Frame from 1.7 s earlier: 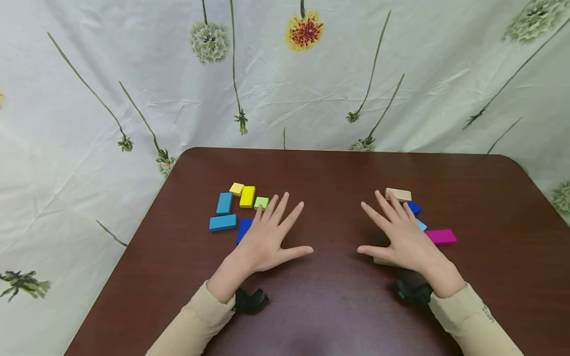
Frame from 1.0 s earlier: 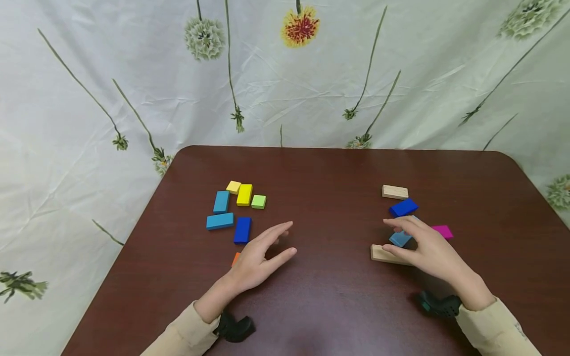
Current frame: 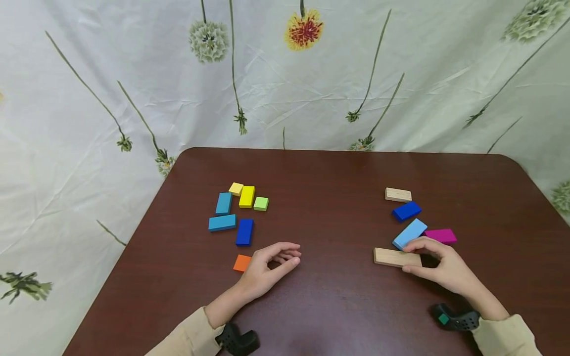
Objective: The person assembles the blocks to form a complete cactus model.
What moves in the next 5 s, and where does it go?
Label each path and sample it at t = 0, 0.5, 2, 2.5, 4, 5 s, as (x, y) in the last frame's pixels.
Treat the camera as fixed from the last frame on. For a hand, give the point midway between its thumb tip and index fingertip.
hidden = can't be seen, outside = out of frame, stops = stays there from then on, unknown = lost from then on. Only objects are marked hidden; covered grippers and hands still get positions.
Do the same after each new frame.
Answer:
long natural wood block: (397, 258) (398, 258) (332, 255) (328, 253) (325, 271) (326, 274)
left hand: (287, 254) (287, 256) (308, 258) (307, 257) (311, 280) (311, 293)
right hand: (392, 259) (391, 260) (322, 258) (314, 253) (315, 280) (320, 291)

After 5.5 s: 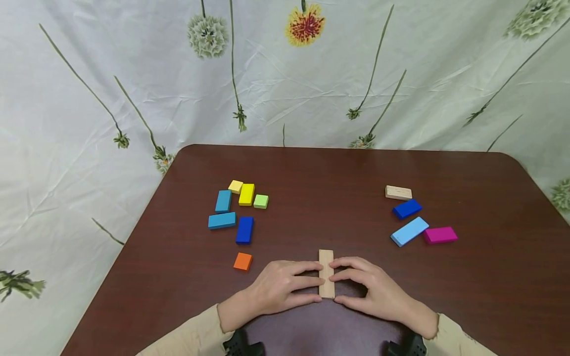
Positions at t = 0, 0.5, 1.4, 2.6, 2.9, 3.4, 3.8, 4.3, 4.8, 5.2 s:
long light blue block: (410, 231) (410, 231) (410, 231) (400, 231) (392, 218) (368, 213) (351, 213) (338, 218) (335, 220) (332, 221)
right hand: (322, 289) (350, 248) (402, 224) (395, 231) (389, 224) (364, 219) (345, 219) (328, 224) (323, 228) (323, 226)

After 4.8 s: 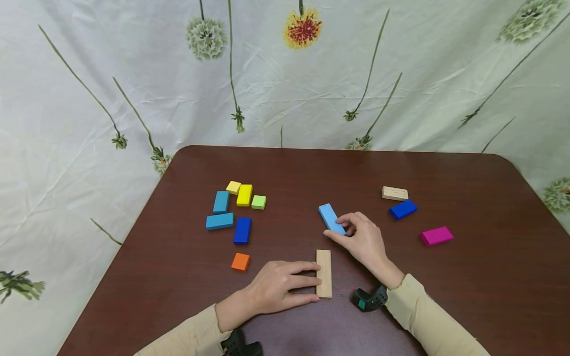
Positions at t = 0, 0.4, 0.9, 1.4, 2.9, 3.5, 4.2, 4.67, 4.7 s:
long light blue block: (332, 221) (329, 222) (326, 228) (324, 231) stops
left hand: (309, 291) (309, 291) (309, 291) (309, 291) (309, 293) (310, 292) (313, 266) stops
right hand: (320, 228) (320, 226) (317, 234) (316, 239) (316, 242) (316, 242) (326, 229) (366, 205) (369, 204)

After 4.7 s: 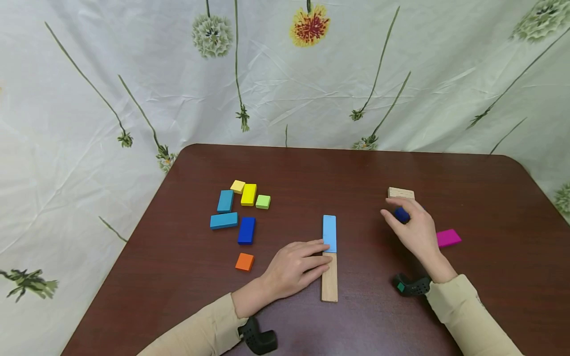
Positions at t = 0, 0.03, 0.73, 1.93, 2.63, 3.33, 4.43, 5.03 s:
dark blue block: (409, 212) (409, 212) (410, 210) (373, 226) (364, 230) (354, 232) stops
right hand: (372, 206) (375, 205) (393, 207) (354, 224) (349, 230) (342, 232) (340, 232) (353, 219)

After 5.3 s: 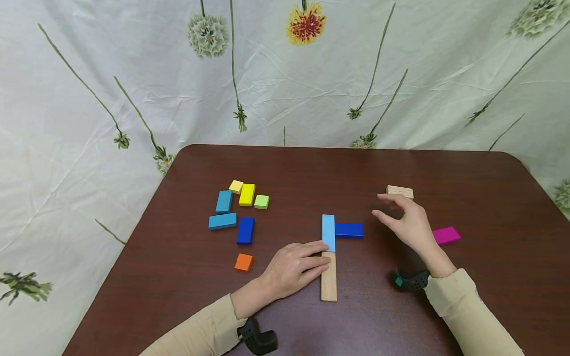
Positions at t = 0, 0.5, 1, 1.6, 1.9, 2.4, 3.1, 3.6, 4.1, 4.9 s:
short natural wood block: (400, 193) (400, 193) (400, 193) (395, 193) (391, 194) (375, 199) (363, 205) (362, 207) (360, 209) (360, 213)
right hand: (364, 204) (380, 190) (386, 190) (385, 192) (379, 193) (362, 199) (350, 207) (353, 197) (350, 200) (349, 205)

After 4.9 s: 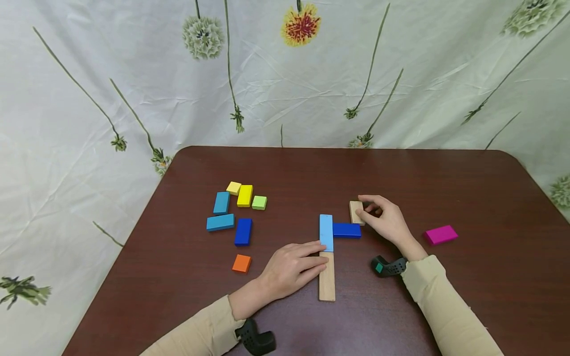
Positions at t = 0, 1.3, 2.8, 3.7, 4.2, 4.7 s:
magenta block: (441, 234) (441, 234) (431, 217) (380, 182) (368, 186) (365, 189)
right hand: (346, 205) (411, 216) (422, 218) (369, 180) (356, 184) (354, 188)

